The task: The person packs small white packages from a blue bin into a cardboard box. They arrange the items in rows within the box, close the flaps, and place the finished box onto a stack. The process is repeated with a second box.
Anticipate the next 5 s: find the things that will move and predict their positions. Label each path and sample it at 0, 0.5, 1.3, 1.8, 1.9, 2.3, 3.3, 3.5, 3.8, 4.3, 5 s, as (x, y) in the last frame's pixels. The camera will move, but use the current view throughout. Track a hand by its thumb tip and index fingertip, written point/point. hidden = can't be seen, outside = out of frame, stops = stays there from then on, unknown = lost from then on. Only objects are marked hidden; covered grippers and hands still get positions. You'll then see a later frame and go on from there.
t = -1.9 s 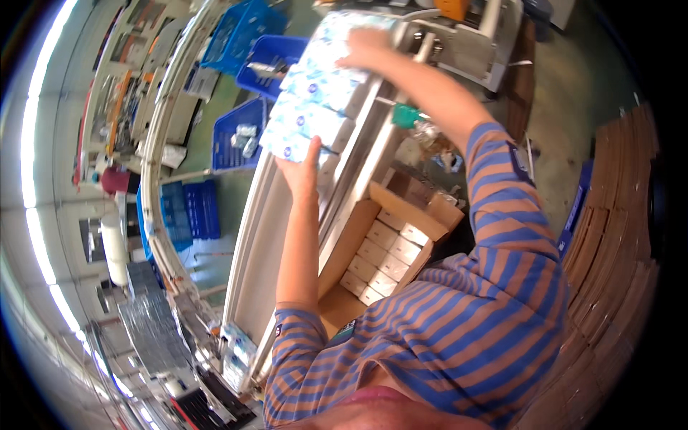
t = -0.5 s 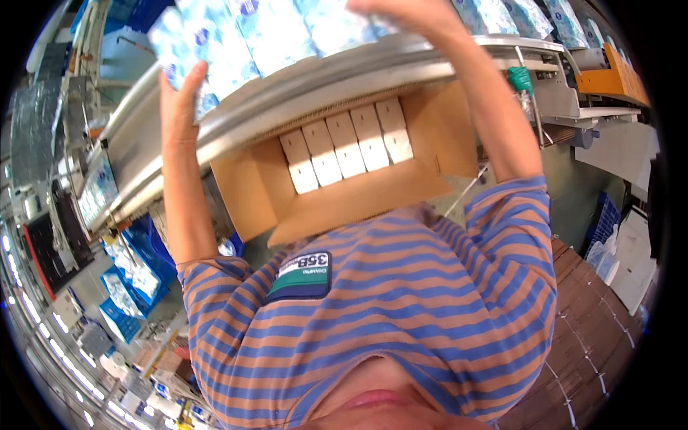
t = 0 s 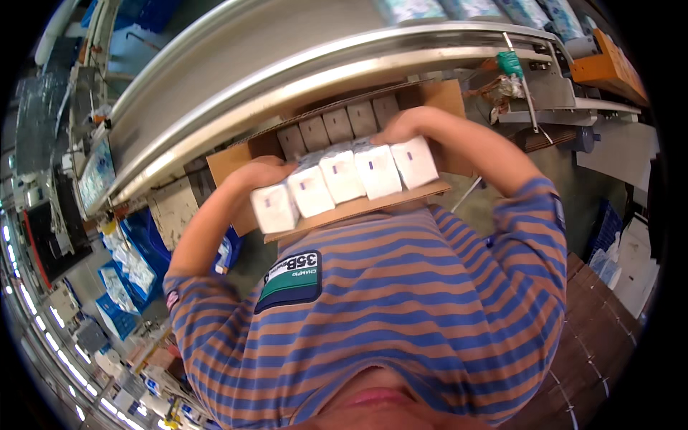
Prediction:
row of floral tissue packs: (344, 177) (341, 158) (341, 158) (341, 158) (341, 158) (341, 158) (341, 158) (341, 158) (341, 158) (341, 158) hidden
row of floral tissue packs: hidden outside outside outside outside (280, 19) (312, 159) (325, 186) (323, 141) (304, 113) (291, 99)
brown cardboard box: (339, 159) (339, 159) (339, 159) (339, 159) (339, 159) (339, 159) (339, 159) (339, 159) (339, 159) (339, 159) (314, 116)
left hand: (301, 164)/(287, 172) (338, 25)/outside (356, 0)/outside outside (295, 11)/(267, 5) (207, 54)/(182, 46) (262, 201)/(188, 176) (265, 212)/(212, 178) (283, 178)/(250, 142) (256, 162)/(255, 116) (260, 135)/(252, 116)
right hand: (369, 147)/(385, 148) (361, 21)/(372, 16) outside outside outside outside (394, 164)/(428, 95) (403, 173)/(425, 116) (379, 148)/(389, 94) (301, 160)/(307, 116) (320, 159)/(327, 122)

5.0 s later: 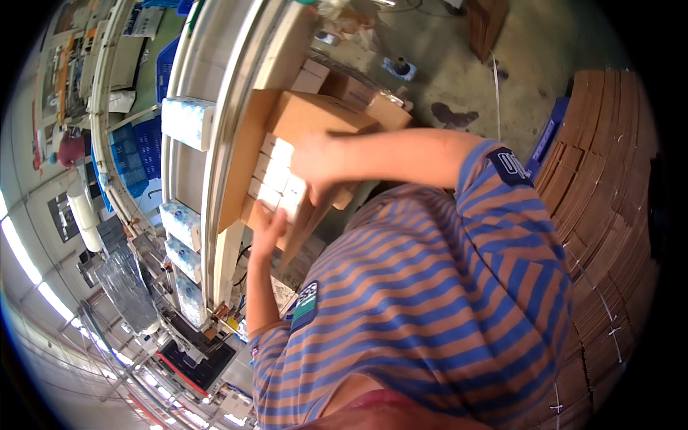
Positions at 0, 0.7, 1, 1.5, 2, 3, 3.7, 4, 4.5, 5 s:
brown cardboard box: (296, 172) (275, 150) (338, 125) (351, 301) (372, 416) outside outside outside outside hidden
left hand: (276, 213)/(264, 200) (261, 210)/(270, 187) (303, 168)/(317, 164) (362, 299)/(377, 288) (436, 357)/(430, 346) (406, 400)/(419, 395) (392, 405)/(401, 400) (385, 398)/(388, 399) (384, 363)/(385, 355) (337, 334)/(341, 327)
right hand: (324, 202)/(309, 167) (336, 79)/(351, 61) (385, 25)/(385, 23) (330, 170)/(338, 162) (336, 364)/(334, 355) (386, 406)/(380, 407) (370, 411)/(370, 410) outside outside outside

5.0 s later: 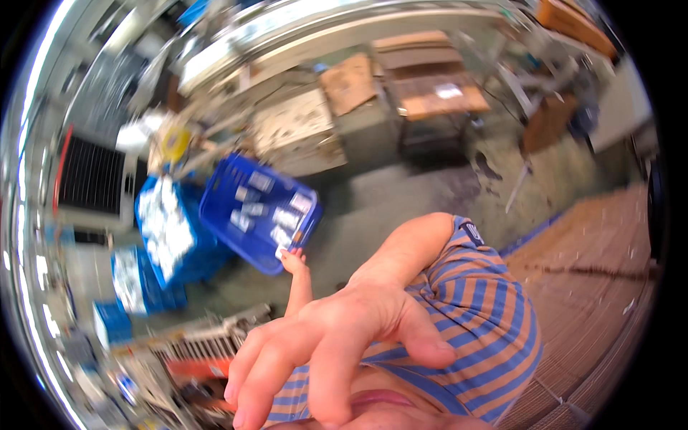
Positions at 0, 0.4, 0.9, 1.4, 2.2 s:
flattened cardboard box: (549, 121) (549, 121) (549, 121) (557, 109) (556, 141)
left hand: (281, 249)/(288, 249) (364, 150)/(362, 157) (424, 115)/(419, 123) (444, 130)/(435, 137) (464, 143)/(452, 147)
right hand: (439, 355)/(334, 428) (603, 179)/(587, 119) (574, 65)/(557, 39) (548, 112)/(550, 122) (561, 147)/(562, 152)

